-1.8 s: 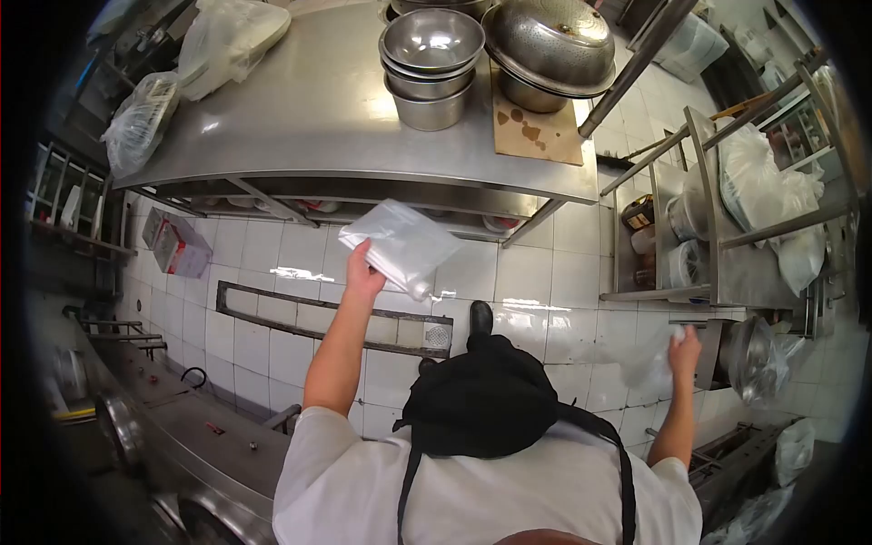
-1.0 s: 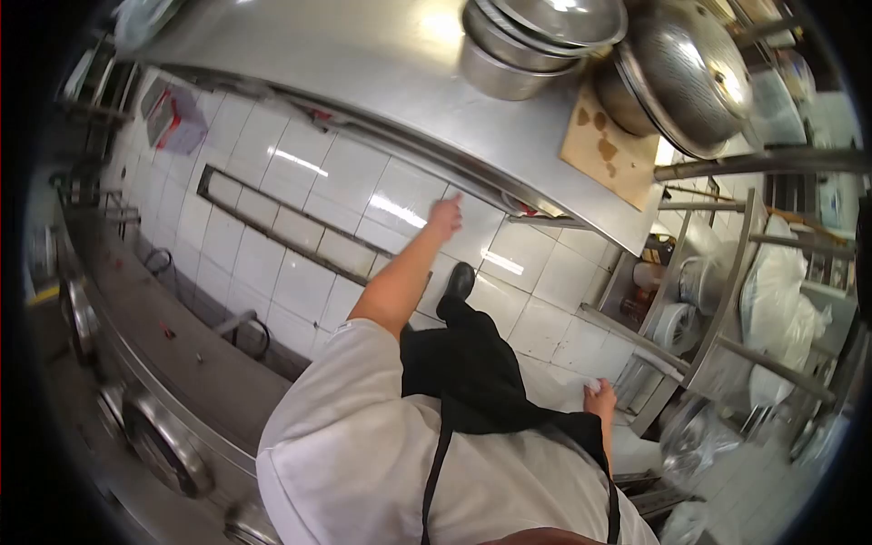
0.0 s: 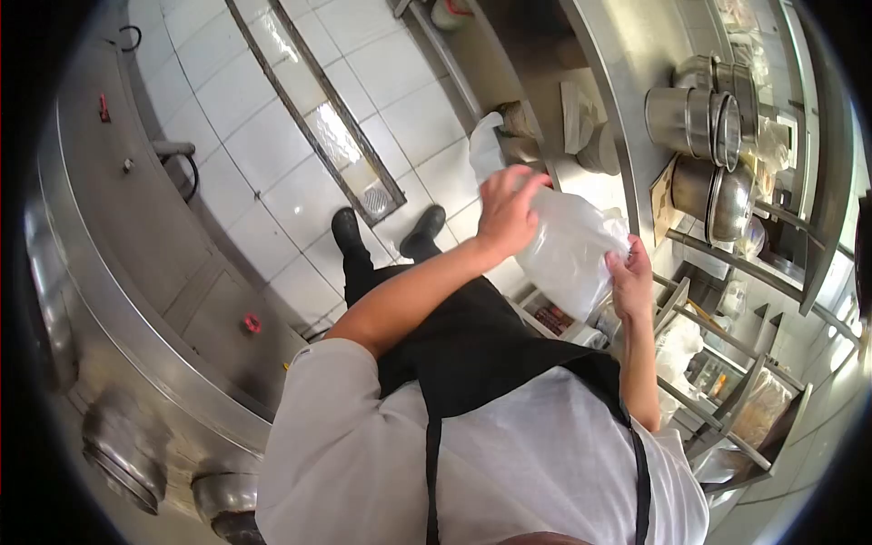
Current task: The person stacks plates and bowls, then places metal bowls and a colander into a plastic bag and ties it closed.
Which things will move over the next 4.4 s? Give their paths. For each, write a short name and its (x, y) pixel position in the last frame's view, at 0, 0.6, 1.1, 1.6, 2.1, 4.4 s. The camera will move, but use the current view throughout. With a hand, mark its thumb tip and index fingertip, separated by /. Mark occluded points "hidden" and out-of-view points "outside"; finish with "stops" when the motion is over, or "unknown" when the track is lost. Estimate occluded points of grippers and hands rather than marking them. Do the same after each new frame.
large clear plastic bag: (565, 245) (562, 176) (623, 240) (654, 219) (589, 264) (451, 90)
left hand: (542, 208)/(544, 181) (499, 124)/(508, 108) (605, 166)/(610, 185) outside (720, 337)/(728, 231) (300, 264)/(269, 253)
right hand: (608, 252)/(614, 236) (596, 250)/(578, 259) (616, 268)/(604, 264) (666, 297)/(665, 294) (610, 216)/(638, 216) (539, 247)/(531, 239)

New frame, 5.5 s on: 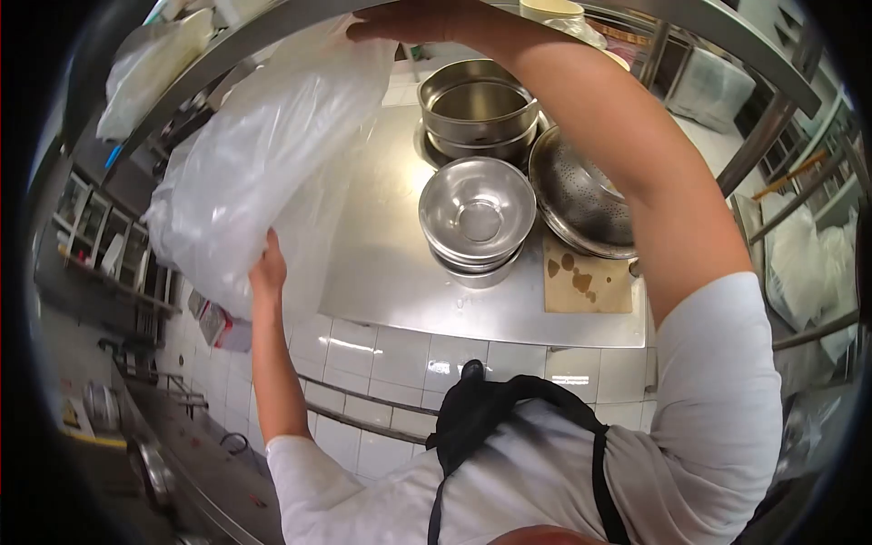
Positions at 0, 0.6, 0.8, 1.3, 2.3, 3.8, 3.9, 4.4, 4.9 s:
large clear plastic bag: (266, 163) (425, 34) (469, 37) (520, 86) (542, 170) (546, 165) (546, 171) (540, 174) (531, 172)
left hand: (272, 231)/(266, 223) (367, 74)/(368, 72) (383, 73)/(391, 70) (416, 89)/(425, 77) (390, 228)/(396, 232) (403, 239)/(401, 228) (398, 221)/(397, 212) (421, 153)/(430, 146) (425, 162)/(430, 155)
right hand: (361, 39)/(367, 27) (549, 49)/(542, 35) (586, 83)/(581, 63) (672, 144)/(675, 143) (691, 285)/(685, 271) (655, 259)/(651, 257) (647, 276)/(652, 268) (552, 350)/(557, 348) (598, 276)/(610, 268)

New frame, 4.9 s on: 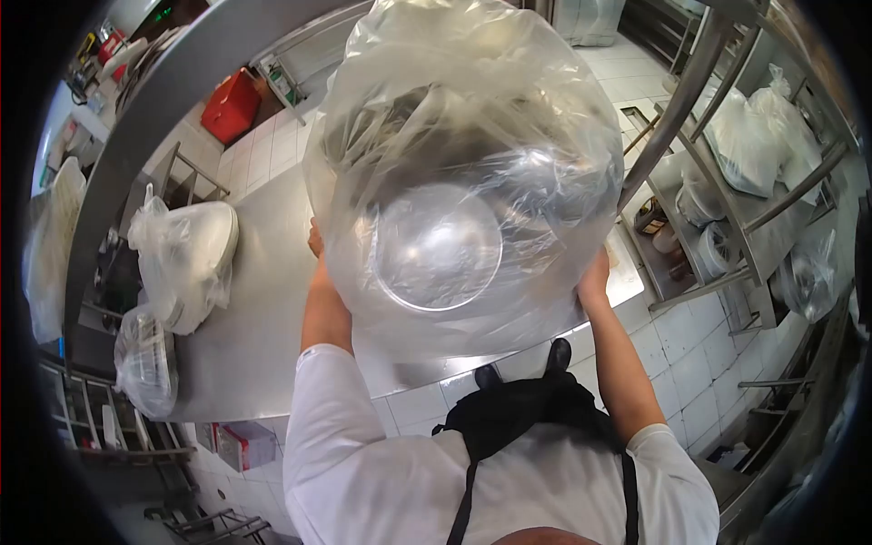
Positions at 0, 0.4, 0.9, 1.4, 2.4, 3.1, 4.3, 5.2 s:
large clear plastic bag: (463, 177) (470, 215) (493, 195) (503, 201) (511, 198) (516, 204) (518, 187) (498, 178)
left hand: (351, 215)/(351, 204) (392, 338)/(387, 320) (546, 327)/(533, 322) (578, 357)/(564, 344) (561, 290)/(576, 291) (566, 294)/(567, 285) (552, 302)/(534, 299) (552, 311)/(546, 296)
right hand: (574, 250)/(581, 235) (582, 283)/(583, 271) (541, 332)/(545, 316) (533, 332)/(540, 297) (605, 328)/(597, 345) (619, 266)/(619, 259) (592, 337)/(585, 327) (581, 320)/(570, 302)

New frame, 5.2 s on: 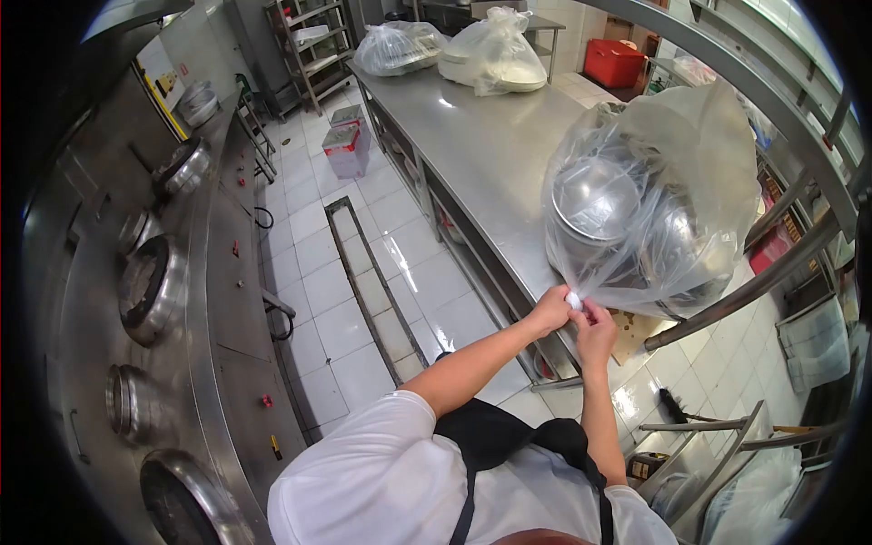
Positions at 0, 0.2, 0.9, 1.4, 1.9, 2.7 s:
large clear plastic bag: (651, 202) (651, 202) (648, 218) (644, 225) (645, 220) (670, 210)
right hand: (574, 313)/(585, 301) (576, 313)/(583, 303) (586, 301)/(586, 304) (586, 302)/(584, 304) (589, 312)/(592, 315) (576, 299)/(577, 318)

